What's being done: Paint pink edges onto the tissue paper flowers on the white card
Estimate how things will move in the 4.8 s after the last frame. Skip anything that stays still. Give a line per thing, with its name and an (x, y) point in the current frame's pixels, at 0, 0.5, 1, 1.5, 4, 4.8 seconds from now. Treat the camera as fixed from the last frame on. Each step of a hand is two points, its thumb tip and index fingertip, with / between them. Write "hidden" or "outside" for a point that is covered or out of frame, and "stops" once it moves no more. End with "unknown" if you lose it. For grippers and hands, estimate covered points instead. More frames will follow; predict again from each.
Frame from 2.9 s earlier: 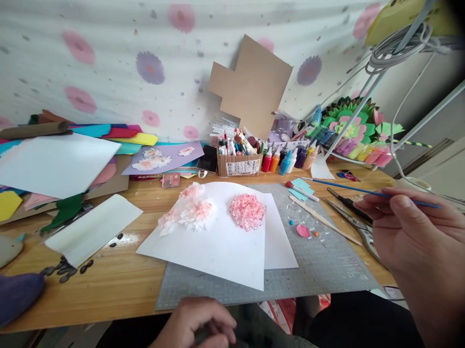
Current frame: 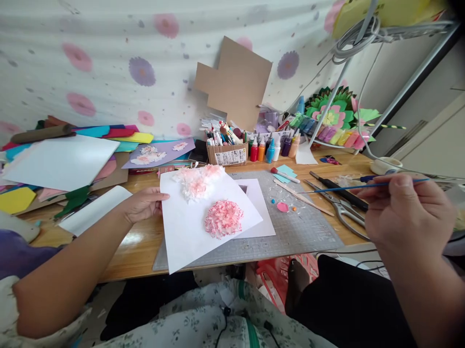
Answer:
white card with tissue flowers: hidden (201, 201) (206, 208) (204, 211) (185, 255) (185, 255)
blue paintbrush: (363, 187) (362, 183) (339, 210) (286, 252) (255, 201) (290, 200)
white tissue roll: (94, 210) (94, 210) (94, 210) (94, 210) (223, 147) (211, 171)
right hand: (395, 175)/(387, 182) (390, 172)/(383, 181) (357, 186)/(346, 198) (269, 208)/(257, 219) (239, 159)/(231, 153) (273, 149)/(264, 145)

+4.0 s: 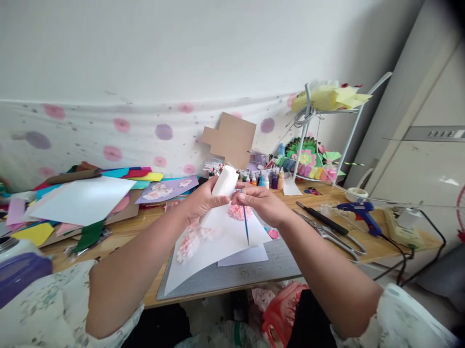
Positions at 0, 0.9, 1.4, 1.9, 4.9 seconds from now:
blue paintbrush: (246, 222) (272, 221) (299, 203) (283, 210) (245, 228)
white tissue roll: (224, 186) (215, 202) hidden hidden (155, 227)
white tissue sheet: hidden (242, 207) (272, 191) (268, 204) (228, 243)
left hand: (236, 198)/(231, 178) (225, 185)/(232, 182) unknown
right hand: (234, 193)/(229, 189) (255, 186)/(251, 183) (288, 173)/(290, 180) (271, 176)/(272, 188) (278, 266)/(268, 268)

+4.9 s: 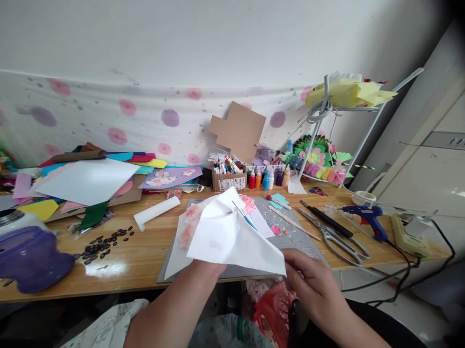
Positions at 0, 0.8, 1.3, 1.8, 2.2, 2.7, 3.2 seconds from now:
blue paintbrush: (249, 221) (260, 259) (263, 253) (258, 243) (260, 246) (270, 247) (285, 220)
white tissue sheet: (231, 235) (214, 246) (221, 248) (248, 227) (251, 224) (253, 236) (288, 270)
left hand: (207, 213)/(219, 206) (208, 208)/(229, 222) (202, 210)/(232, 226) (236, 216)/(237, 216) (241, 220)/(242, 218) (241, 228)/(232, 237) (270, 249)/(269, 258)
right hand: (282, 262)/(271, 263) (280, 280)/(271, 295) (286, 273)/(281, 277) (282, 271)/(275, 267) (275, 268)/(269, 281) (295, 258)/(294, 267) (306, 237)/(299, 248)

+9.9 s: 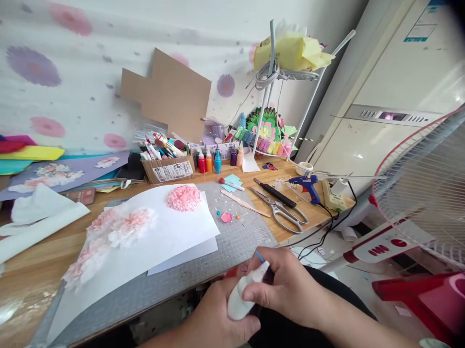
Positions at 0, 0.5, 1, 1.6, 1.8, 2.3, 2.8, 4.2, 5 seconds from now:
blue paintbrush: (259, 256) (254, 245) (258, 246) (287, 190) (291, 192) (307, 192) (309, 192) (311, 192) (306, 191)
white paint bottle: (241, 297) (238, 278) (236, 280) (214, 210) (225, 202) (231, 204) stops
translucent nozzle cap: (260, 271) (256, 255) (258, 257) (275, 198) (280, 201) (294, 201) (296, 202) (299, 201) (295, 201)
left hand: (268, 322)/(261, 309) (261, 313)/(250, 303) (242, 286)/(244, 296) (223, 223)/(212, 218) (220, 204)/(222, 202) (223, 204)/(226, 201) (224, 202)/(225, 201) (228, 203)/(225, 204) (229, 205)/(225, 206)
right hand: (233, 295)/(248, 282) (248, 284)/(247, 269) (249, 283)/(247, 271) (265, 201)/(264, 195) (270, 204)/(269, 198) (285, 205)/(283, 199) stops

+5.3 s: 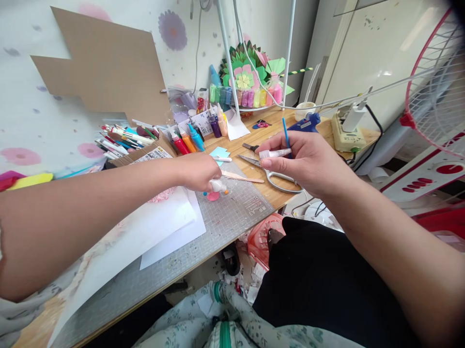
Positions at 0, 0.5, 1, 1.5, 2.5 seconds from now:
blue paintbrush: (286, 135) (286, 134) (287, 135) (287, 133) (240, 160)
right hand: (257, 162)/(259, 157) (258, 164)/(259, 157) (258, 163)/(259, 157) (259, 162)/(260, 156) (241, 167)/(243, 161)

